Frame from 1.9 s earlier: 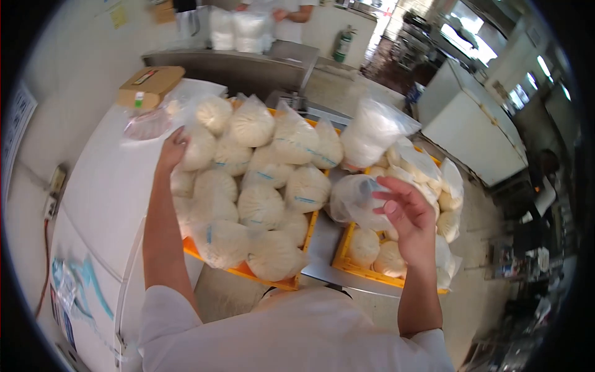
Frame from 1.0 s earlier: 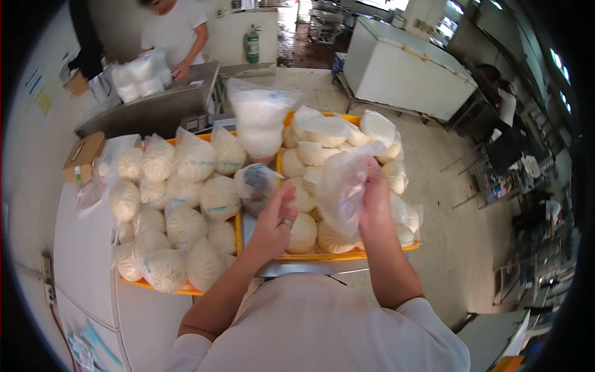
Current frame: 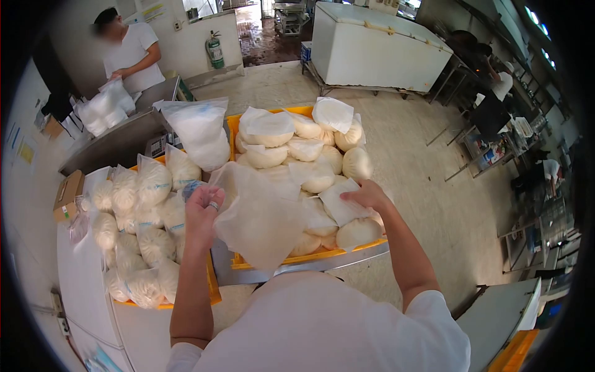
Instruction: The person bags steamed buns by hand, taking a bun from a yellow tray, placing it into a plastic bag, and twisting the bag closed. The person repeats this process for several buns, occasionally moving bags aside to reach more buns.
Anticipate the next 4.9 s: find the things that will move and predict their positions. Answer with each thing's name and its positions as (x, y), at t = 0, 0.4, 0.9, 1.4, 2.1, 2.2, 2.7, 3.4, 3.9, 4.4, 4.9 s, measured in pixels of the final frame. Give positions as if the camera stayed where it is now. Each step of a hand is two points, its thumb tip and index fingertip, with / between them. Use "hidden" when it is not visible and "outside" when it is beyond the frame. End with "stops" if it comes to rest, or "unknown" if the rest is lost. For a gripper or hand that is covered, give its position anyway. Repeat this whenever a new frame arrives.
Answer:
clear plastic bag: (258, 216) (266, 219) (264, 227) (303, 177) (313, 216) (312, 219) (308, 214) (275, 234) (284, 236) (266, 235) (229, 248)
white steamed bun: (346, 202) (346, 201) (365, 167) (300, 252) (315, 239) (315, 238) (310, 215) (273, 239) (288, 244) (273, 239) (233, 249)
left hand: (222, 196)/(218, 190) (232, 196)/(234, 193) (230, 204)/(233, 204) (289, 191)/(281, 187) (296, 240)/(294, 238) (295, 239)/(294, 237) (311, 257)/(309, 253) (275, 211)/(273, 204) (268, 231)/(266, 208) (194, 207)/(216, 194) (161, 256)/(168, 242)
right hand: (343, 198)/(351, 186) (342, 196)/(346, 185) (393, 166)/(373, 137) (344, 257)/(297, 189) (322, 225)/(321, 216) (321, 226)/(321, 217) (331, 212)/(322, 210) (285, 224)/(288, 214) (281, 203)/(276, 197) (421, 186)/(395, 180) (238, 233)/(207, 207)

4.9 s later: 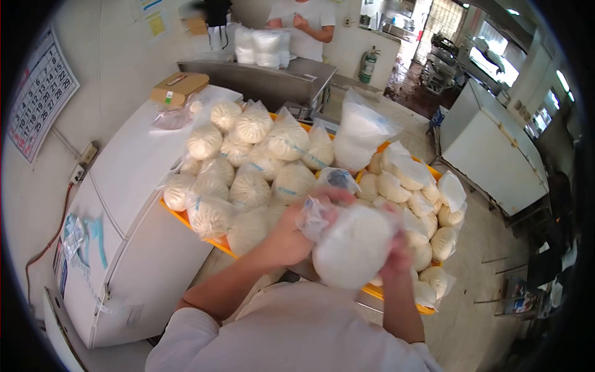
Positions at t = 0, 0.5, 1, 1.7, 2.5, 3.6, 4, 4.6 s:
clear plastic bag: (350, 244) (272, 210) (188, 169) (191, 157) stops
white steamed bun: (353, 246) (276, 214) (188, 169) (191, 157) stops
clear plastic bag: hidden hidden hidden (326, 179) (344, 189) (390, 237) (362, 237) (392, 219)
white steamed bun: hidden hidden hidden hidden hidden hidden (397, 248) (452, 265)
left hand: (340, 219)/(344, 210) (232, 186)/(228, 177) (174, 174)/(178, 170) (175, 150)/(173, 137) (332, 186)/(333, 169) (361, 213)/(366, 213) (332, 213)/(335, 216) (373, 204)/(376, 201)
right hand: (406, 241)/(374, 203) (270, 199)/(237, 216) (177, 169)/(182, 194) (344, 186)/(355, 167) (361, 165)/(360, 163) (425, 268)/(435, 263) (394, 265)/(405, 242) (472, 271)/(460, 254)

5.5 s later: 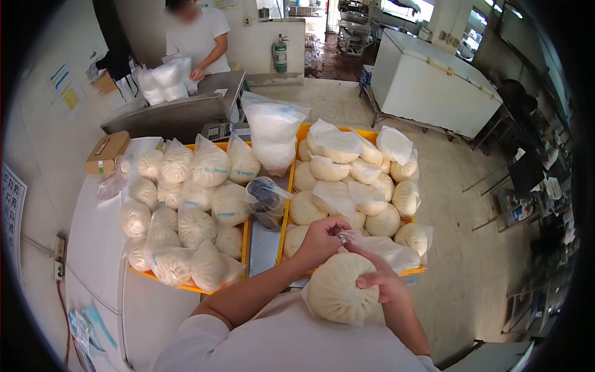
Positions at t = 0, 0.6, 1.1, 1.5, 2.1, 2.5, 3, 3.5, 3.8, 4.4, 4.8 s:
clear plastic bag: (381, 251) (355, 238) (355, 225) (329, 233) (357, 225) (373, 272) (420, 188) (378, 253) (394, 193) (374, 236) (356, 244)
white steamed bun: (343, 288) (349, 259) (352, 227) (327, 241) (357, 265) (379, 283) (429, 197) (384, 260) (405, 199) (378, 240) (361, 245)
left hand: (348, 236)/(349, 233) (336, 248)/(337, 247) (357, 254)/(368, 250) (323, 204)/(326, 203) (357, 250)/(370, 225) (377, 242)/(379, 246) (403, 189)/(413, 182) (403, 199)/(405, 201) (384, 170)/(384, 166) (360, 206)/(363, 211) (325, 238)/(331, 236)
right hand: (361, 280)/(346, 248) (366, 248)/(357, 239) (351, 247)/(354, 238) (333, 252)/(341, 233) (348, 237)/(350, 232) (407, 268)/(422, 243) (360, 285)/(378, 255) (388, 259)/(375, 232) (446, 302)/(437, 292) (388, 255)/(356, 239) (368, 253)/(373, 222)

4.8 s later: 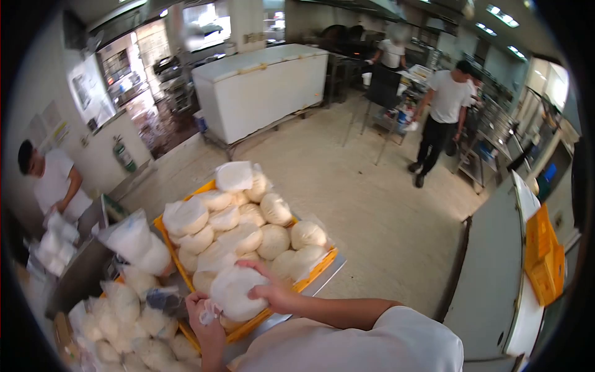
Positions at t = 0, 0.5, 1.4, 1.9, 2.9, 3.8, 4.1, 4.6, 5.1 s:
clear plastic bag: (235, 294) (183, 328) (139, 350) (131, 344) (129, 350) stops
white steamed bun: (238, 293) (183, 327) (139, 350) (131, 344) (130, 350) stops
clear plastic bag: (165, 299) (165, 299) (165, 299) (165, 299) (167, 299) (150, 288) (218, 299) (203, 340) outside
dark water bottle: (167, 301) (167, 301) (167, 301) (167, 301) (162, 316) (175, 320) (165, 305) (152, 347) outside
left hand: (210, 307)/(211, 304) (189, 338)/(191, 320) (127, 342)/(127, 334) (116, 338)/(122, 339) (166, 333)/(152, 327) (188, 327)/(178, 322) (179, 306)/(147, 302) (166, 351)/(131, 339) unknown
right hand: (250, 294)/(238, 266) (202, 352)/(171, 338) (200, 346)/(189, 339) (216, 338)/(205, 333) (175, 299)/(173, 292) (137, 251)/(140, 258) (191, 265)/(195, 273) (172, 317)/(175, 322) outside

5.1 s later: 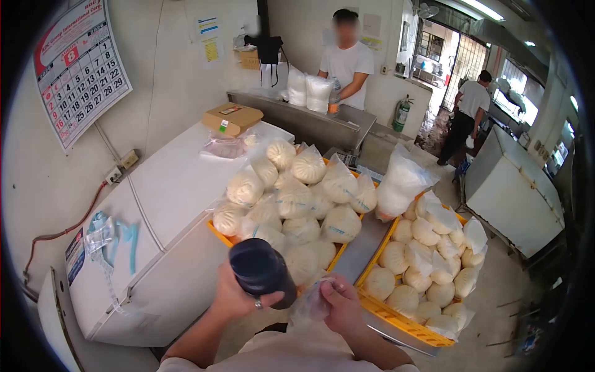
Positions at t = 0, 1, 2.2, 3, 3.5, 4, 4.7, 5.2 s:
clear plastic bag: (311, 305) (151, 253) (287, 346) (414, 306) (405, 276) (405, 274) (427, 259) (446, 248)
white steamed bun: hidden hidden hidden hidden (444, 263) (452, 264) (464, 261) (427, 285)
dark water bottle: (263, 272) (138, 193) (145, 191) stops
left hand: (282, 297)/(264, 257) (137, 189)/(126, 180) (279, 320)/(279, 315) (404, 289)/(400, 295) (382, 260)/(386, 254) (382, 265)/(384, 262) (415, 260)/(415, 256) (420, 258)/(420, 261)
right hand: (327, 283)/(323, 284) (161, 237)/(159, 240) (329, 362)/(353, 358) (429, 307)/(432, 302) (436, 280)/(445, 259) (449, 271)/(452, 257) (484, 269)/(470, 251) (446, 283)/(433, 279)

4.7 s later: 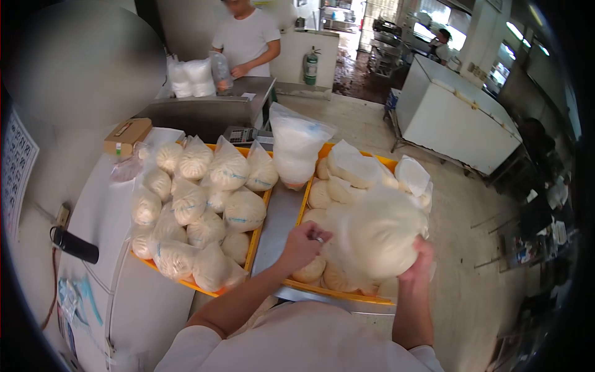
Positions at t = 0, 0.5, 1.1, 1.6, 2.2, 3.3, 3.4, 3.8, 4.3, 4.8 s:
clear plastic bag: (339, 232) (358, 216) (367, 230) (359, 238) (344, 247) (363, 257) (382, 253) (335, 254) (274, 252) (265, 250)
white steamed bun: (383, 232) (350, 262) (360, 256) (354, 241) (345, 256) (366, 262) (385, 256) (338, 257) (271, 254) (269, 248)
left hand: (326, 236)/(326, 230) (328, 235)/(329, 238) (348, 257)/(347, 256) (368, 283)/(384, 278) (331, 222)/(330, 221) (340, 222)/(353, 217) (345, 227)/(359, 214) (330, 248)/(342, 235) (301, 254)/(302, 245) (244, 257)/(245, 254)
right hand: (415, 240)/(391, 215) (373, 256)/(357, 251) (373, 256)/(358, 250) (349, 264)/(354, 251) (347, 263)/(353, 255) (409, 237)/(386, 230) (481, 234)/(474, 225) (355, 247)/(315, 254) (333, 243)/(284, 261) (285, 244)/(263, 229)

